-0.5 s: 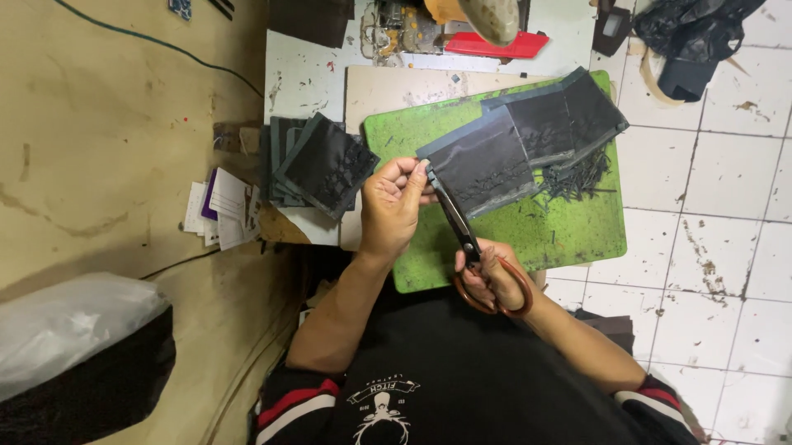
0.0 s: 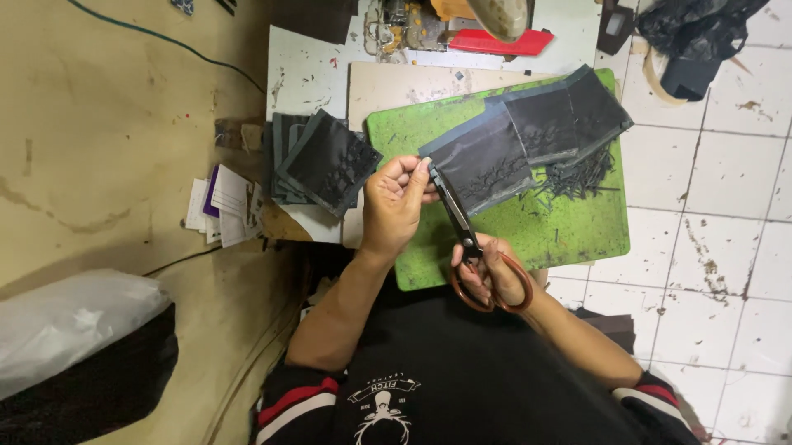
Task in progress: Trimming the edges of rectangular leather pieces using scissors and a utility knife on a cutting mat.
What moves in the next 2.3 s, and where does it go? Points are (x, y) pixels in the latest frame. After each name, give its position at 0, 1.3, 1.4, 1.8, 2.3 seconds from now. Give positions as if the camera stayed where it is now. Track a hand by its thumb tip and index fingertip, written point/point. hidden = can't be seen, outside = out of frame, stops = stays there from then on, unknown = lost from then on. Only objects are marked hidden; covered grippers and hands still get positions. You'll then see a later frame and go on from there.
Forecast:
black leather piece with blue-gray edge: (478, 159) (483, 161) (485, 162) (490, 162) (493, 166)
left hand: (423, 163)/(431, 168) (427, 162)/(435, 168) (431, 165)/(439, 171) (435, 167)/(445, 175) (435, 167)/(447, 172)

